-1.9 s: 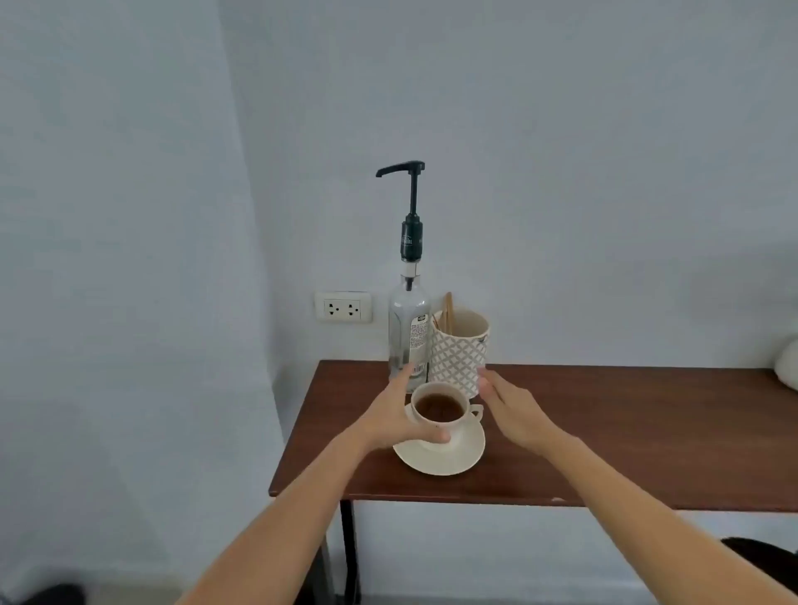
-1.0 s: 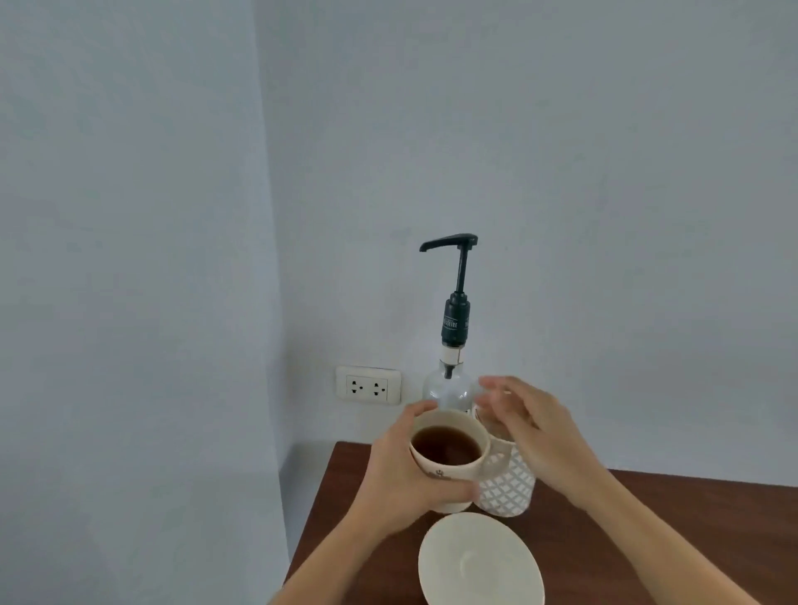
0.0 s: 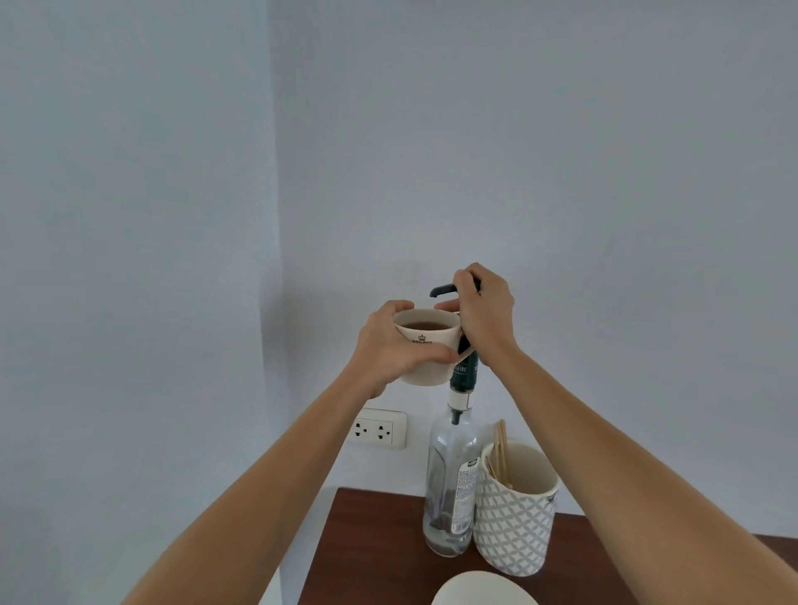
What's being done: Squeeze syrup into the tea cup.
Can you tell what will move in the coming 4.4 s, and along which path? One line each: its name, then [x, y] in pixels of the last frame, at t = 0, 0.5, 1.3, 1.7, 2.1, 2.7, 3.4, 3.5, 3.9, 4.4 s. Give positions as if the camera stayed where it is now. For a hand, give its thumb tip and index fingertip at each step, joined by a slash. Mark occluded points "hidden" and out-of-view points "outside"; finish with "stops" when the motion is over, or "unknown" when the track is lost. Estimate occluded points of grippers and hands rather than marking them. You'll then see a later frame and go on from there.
white tea cup: [426, 346] [424, 349] [421, 349] [429, 344] [427, 348] [425, 353] [429, 354] [435, 365] [479, 488] outside
left hand: [459, 354]/[417, 308] [458, 358]/[418, 310] [457, 354]/[418, 308] [464, 348]/[424, 302] [460, 352]/[420, 308] [456, 358]/[417, 313] [467, 363]/[421, 310] [470, 377]/[424, 320] [505, 528]/[468, 432] outside/[502, 561]
right hand: [464, 280]/[459, 295] [465, 286]/[460, 302] [461, 288]/[455, 302] [464, 279]/[460, 293] [464, 280]/[461, 296] [465, 287]/[461, 303] [473, 279]/[474, 284] [492, 304]/[488, 306] [531, 447]/[495, 449] [549, 589]/[519, 575]

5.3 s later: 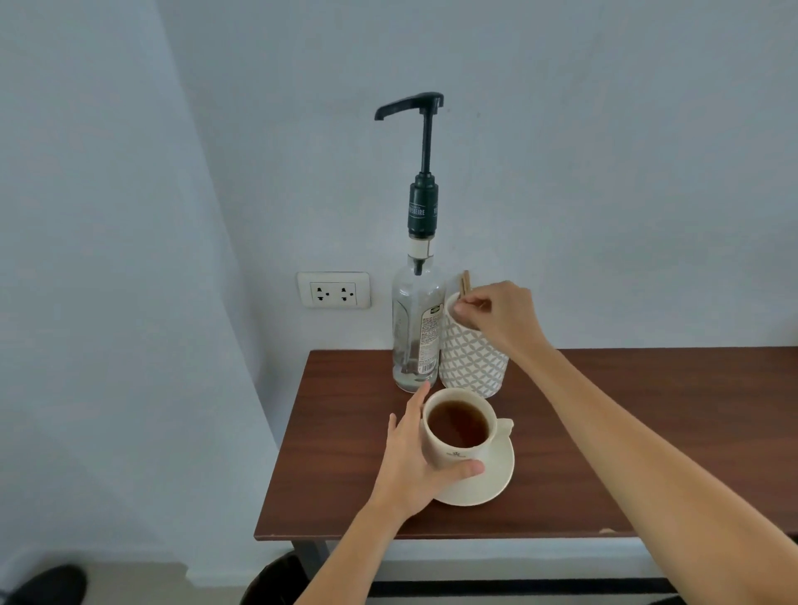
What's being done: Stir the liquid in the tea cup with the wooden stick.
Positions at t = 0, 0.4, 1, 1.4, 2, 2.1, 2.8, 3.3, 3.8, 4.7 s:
wooden stir stick: [463, 297] [498, 365] [498, 410] [500, 403] [468, 390] [484, 380] [479, 384] [477, 393] [479, 403] [528, 388]
left hand: [489, 463]/[433, 381] [489, 462]/[454, 387] [490, 470]/[458, 388] [490, 466]/[455, 385] [489, 465]/[452, 383] [490, 466]/[453, 385] [490, 466]/[452, 384] [490, 467]/[453, 385] [489, 466]/[452, 384] [492, 467]/[445, 384]
right hand: [461, 304]/[460, 310] [545, 308]/[539, 321] [505, 377]/[510, 383] [507, 369]/[507, 371] [483, 363]/[484, 368] [494, 352]/[492, 356] [494, 357]/[493, 359] [493, 364]/[492, 367] [492, 359]/[492, 364] [559, 357]/[560, 361]

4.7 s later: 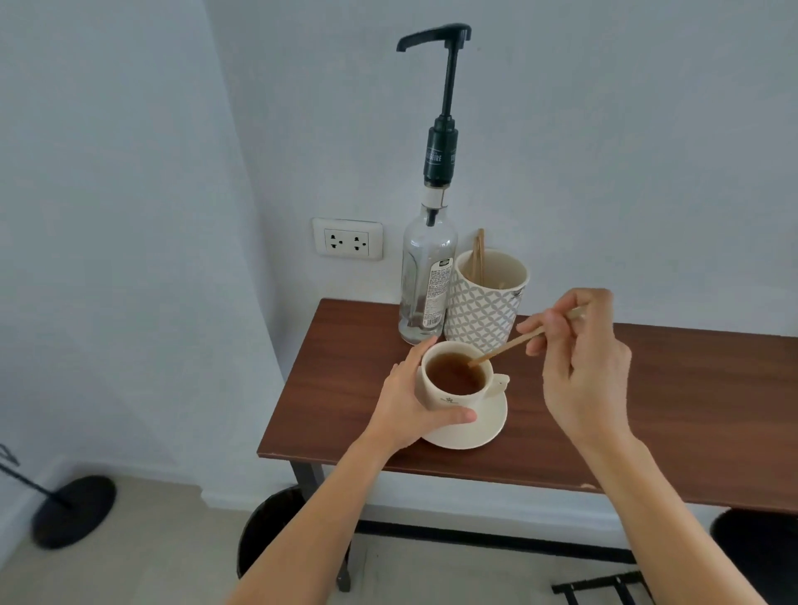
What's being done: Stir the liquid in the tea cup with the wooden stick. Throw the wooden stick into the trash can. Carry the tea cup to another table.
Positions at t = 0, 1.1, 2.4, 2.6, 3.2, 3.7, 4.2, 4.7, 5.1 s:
white tea cup: [456, 380] [456, 380] [456, 380] [456, 380] [451, 396] [462, 429] [432, 484] outside hidden
white saucer: [464, 413] [464, 413] [464, 413] [464, 413] [443, 421] [446, 461] [445, 560] outside hidden
wooden stir stick: [524, 338] [203, 429] hidden hidden hidden hidden hidden hidden hidden
left hand: [483, 415]/[447, 336] [187, 328]/[143, 329] [434, 365]/[421, 339] [439, 364]/[433, 344] [408, 406]/[423, 372] [411, 441]/[423, 407] [387, 536]/[378, 471] outside unknown
right hand: [559, 310]/[559, 313] [221, 410]/[220, 400] [508, 375]/[484, 369] [508, 371]/[482, 368] [490, 427]/[494, 420] [482, 478]/[502, 443] [482, 529]/[479, 470] outside unknown

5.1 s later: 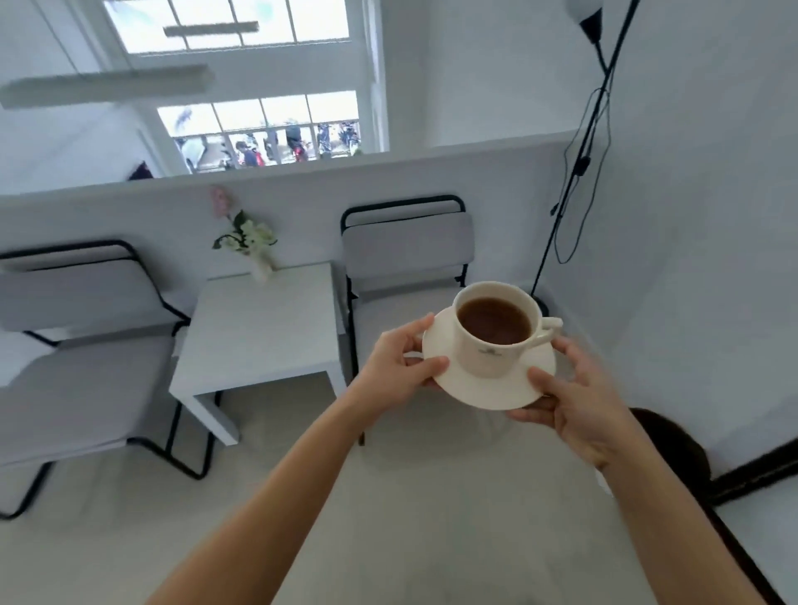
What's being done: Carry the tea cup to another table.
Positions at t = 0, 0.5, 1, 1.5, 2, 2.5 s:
white tea cup: [494, 328] [254, 309] [200, 268] [223, 276] [252, 318] [260, 328]
white saucer: [489, 361] [252, 332] [199, 274] [215, 274] [248, 314] [255, 325]
left hand: [445, 363]/[435, 316] [220, 347]/[209, 313] [177, 289]/[166, 269] [202, 285]/[197, 269] [237, 328]/[234, 314] [244, 334]/[241, 322]
right hand: [526, 374]/[531, 334] [283, 327]/[286, 297] [223, 272]/[221, 252] [233, 278]/[240, 264] [264, 318]/[269, 306] [271, 329]/[276, 319]

